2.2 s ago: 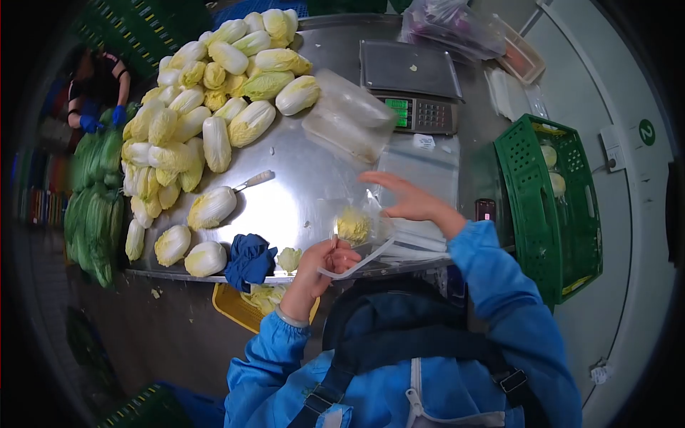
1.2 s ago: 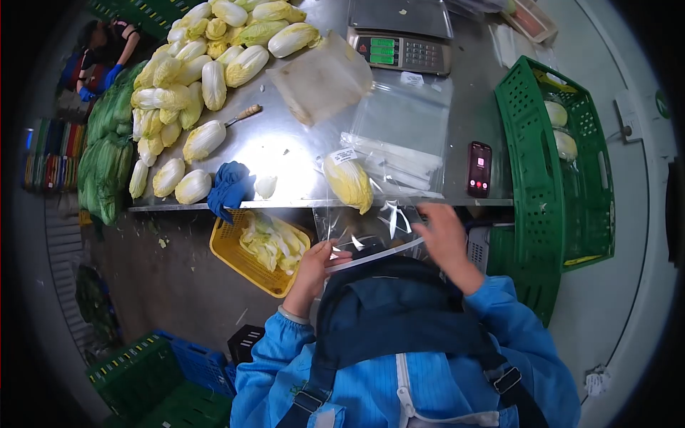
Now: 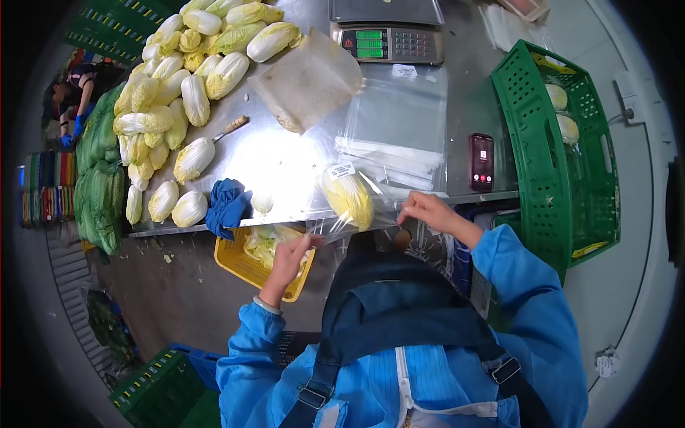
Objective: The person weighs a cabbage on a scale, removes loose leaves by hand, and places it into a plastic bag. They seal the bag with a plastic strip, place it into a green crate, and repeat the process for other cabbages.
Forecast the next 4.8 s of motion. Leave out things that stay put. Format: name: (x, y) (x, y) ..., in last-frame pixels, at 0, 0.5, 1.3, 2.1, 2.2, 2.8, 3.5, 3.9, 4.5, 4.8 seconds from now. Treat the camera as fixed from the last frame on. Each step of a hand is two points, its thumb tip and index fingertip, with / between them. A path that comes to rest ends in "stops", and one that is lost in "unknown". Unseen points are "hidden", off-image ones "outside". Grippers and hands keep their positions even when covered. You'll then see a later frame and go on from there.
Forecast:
napa cabbage: (348, 196) (343, 194) (413, 105) (572, 143) stops
clear plastic bag: (353, 201) (344, 197) (416, 106) (572, 145) stops
napa cabbage: (273, 41) (273, 41) (273, 41) (273, 41) (273, 41) (273, 41) (275, 46) (321, 52) outside outside
loose cabbage leaf: hidden hidden hidden hidden hidden hidden hidden (280, 46) (213, 253) hidden
left hand: (309, 240)/(318, 242) (311, 216)/(320, 225) (388, 137)/(378, 107) (277, 120)/(266, 126) (270, 122)/(246, 129) (262, 80)/(243, 60) (270, 45)/(257, 38) (281, 47)/(270, 33) (217, 256)/(212, 257) (218, 204)/(210, 197)
right hand: (406, 211)/(408, 214) (396, 187)/(404, 171) (452, 120)/(445, 109) (570, 163)/(566, 161) (563, 167)/(563, 164) (410, 113)/(406, 100) (315, 72)/(312, 73) (349, 42)/(337, 52) outside outside

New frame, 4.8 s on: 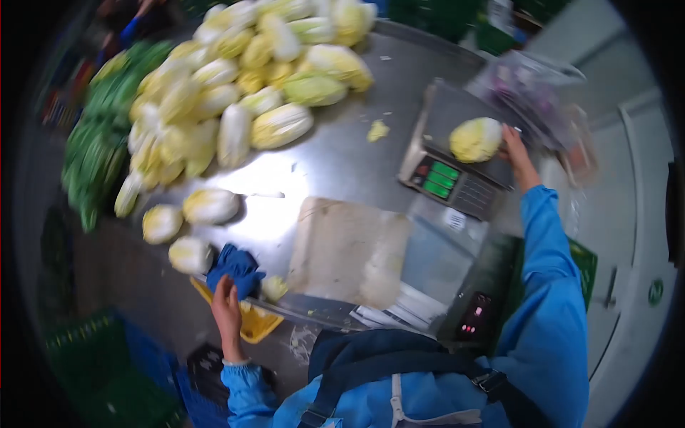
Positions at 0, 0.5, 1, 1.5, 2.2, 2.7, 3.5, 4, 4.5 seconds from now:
napa cabbage: (476, 140) (483, 143) (474, 141) (350, 260) (394, 272) (443, 363) (431, 318) (385, 326) (361, 313)
clear plastic bag: hidden hidden hidden hidden (446, 271) (435, 273) (461, 309) (398, 333) (373, 321)
translucent plastic wrapping sheet: (349, 253) (349, 246) (347, 247) (345, 254) (380, 264) (429, 354) (402, 297) (354, 311) (356, 253)
left hand: (235, 289)/(227, 276) (297, 249)/(297, 243) (301, 260)/(300, 247) (310, 275)/(306, 254) (386, 298)/(373, 268) (428, 273)/(428, 272) (433, 362)/(440, 360) (364, 341)/(369, 342) (330, 317)/(343, 324)
right hand: (505, 125)/(504, 128) (509, 231)/(513, 221) (478, 126)/(482, 128) (342, 261)/(360, 229) (393, 284)/(406, 265) (461, 352)/(447, 340) (448, 319)/(441, 304) (391, 332)/(399, 307) (353, 360)/(364, 344)

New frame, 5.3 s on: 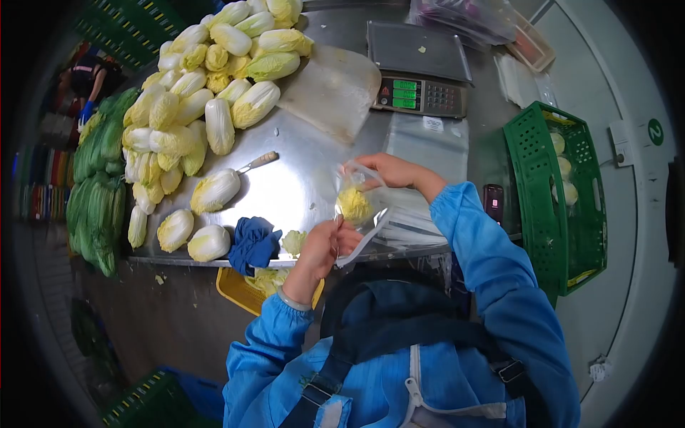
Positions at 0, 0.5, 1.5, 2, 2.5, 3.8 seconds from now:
napa cabbage: (354, 204) (376, 233) (375, 239) (374, 236) (377, 244) (510, 160)
clear plastic bag: (359, 211) (385, 253) (381, 261) (383, 259) (373, 249) (504, 156)
left hand: (337, 215)/(351, 225) (354, 278)/(364, 283) (351, 304)/(356, 296) (348, 296)/(350, 282) (329, 252)/(337, 263) (494, 189)/(478, 159)
right hand: (361, 187)/(349, 172) (434, 263)/(431, 260) (392, 338)/(391, 333) (428, 281)/(417, 271) (414, 237)/(417, 248) (521, 189)/(526, 166)

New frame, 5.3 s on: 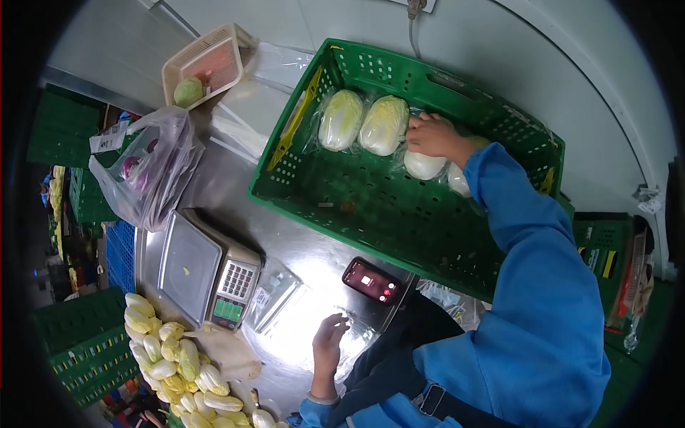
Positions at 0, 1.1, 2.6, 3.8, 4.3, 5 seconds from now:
napa cabbage: (425, 158) (408, 154) (408, 154) (408, 154) (408, 154) hidden
clear plastic bag: (424, 162) (408, 154) (408, 154) (408, 154) (408, 154) hidden
napa cabbage: (263, 419) (263, 419) (225, 340) (216, 242) (278, 328) (326, 375)
napa cabbage: (223, 402) (223, 402) (223, 402) (174, 308) (186, 308) (186, 308)
left hand: (343, 327)/(341, 316) (286, 387)/(291, 382) (213, 420)/(197, 410) (170, 309)/(155, 305) (232, 403)/(210, 381) outside
right hand: (412, 150)/(414, 143) (474, 142)/(481, 113) (212, 409)/(193, 376) (184, 295)/(179, 267) (241, 400)/(219, 364) outside/(277, 424)

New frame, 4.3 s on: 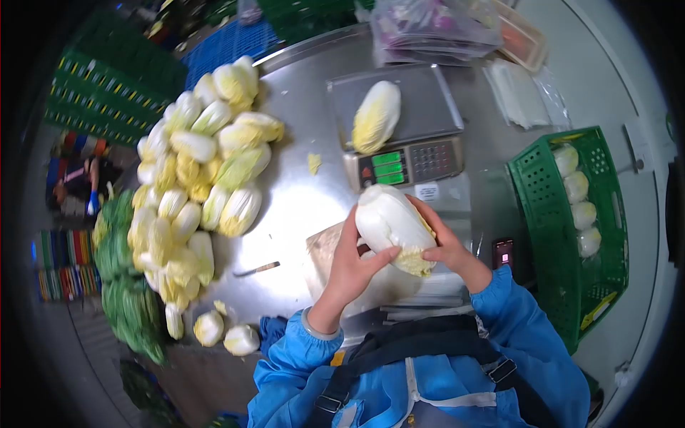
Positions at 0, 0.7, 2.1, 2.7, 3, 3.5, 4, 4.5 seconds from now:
napa cabbage: (395, 228) (333, 343) (368, 318) (332, 353) (335, 361) (349, 362) (356, 363) (328, 354)
left hand: (396, 251)/(367, 202) (318, 360)/(305, 330) (316, 324)/(301, 305) (317, 364)/(323, 330) (328, 377)/(316, 336) (358, 376)/(323, 342) (364, 373)/(333, 342) (337, 369)/(298, 344)
right hand: (419, 256)/(409, 197) (346, 364)/(318, 320) (393, 295)/(342, 312) (327, 364)/(314, 331) (331, 371)/(323, 342) (347, 370)/(335, 343) (356, 361)/(345, 342) (371, 348)/(357, 335)

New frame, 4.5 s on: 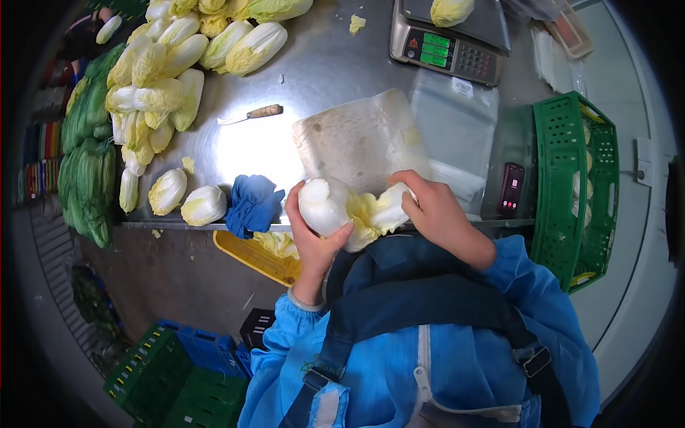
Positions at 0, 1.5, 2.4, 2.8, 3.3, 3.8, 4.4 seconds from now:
translucent plastic wrapping sheet: (361, 144) (361, 144) (426, 143) (522, 223) (508, 217) (483, 175) (423, 211)
napa cabbage: (332, 212) (364, 156) (401, 154) (494, 239) (480, 223) (465, 186) (416, 206)
clear plastic bag: hidden (457, 137) (457, 137) (459, 137) (494, 144) (492, 150) (428, 209)
left hand: (353, 224)/(300, 184) (314, 177)/(295, 165) (401, 169)/(378, 142) (451, 147)/(456, 143) (483, 168)/(486, 165) (489, 206)/(496, 195) (388, 217)/(396, 219)
right hand: (408, 198)/(395, 174) (358, 161)/(380, 121) (408, 150)/(413, 134) (511, 229)/(493, 214) (495, 204)/(479, 197) (491, 181)/(473, 168) (431, 221)/(429, 192)

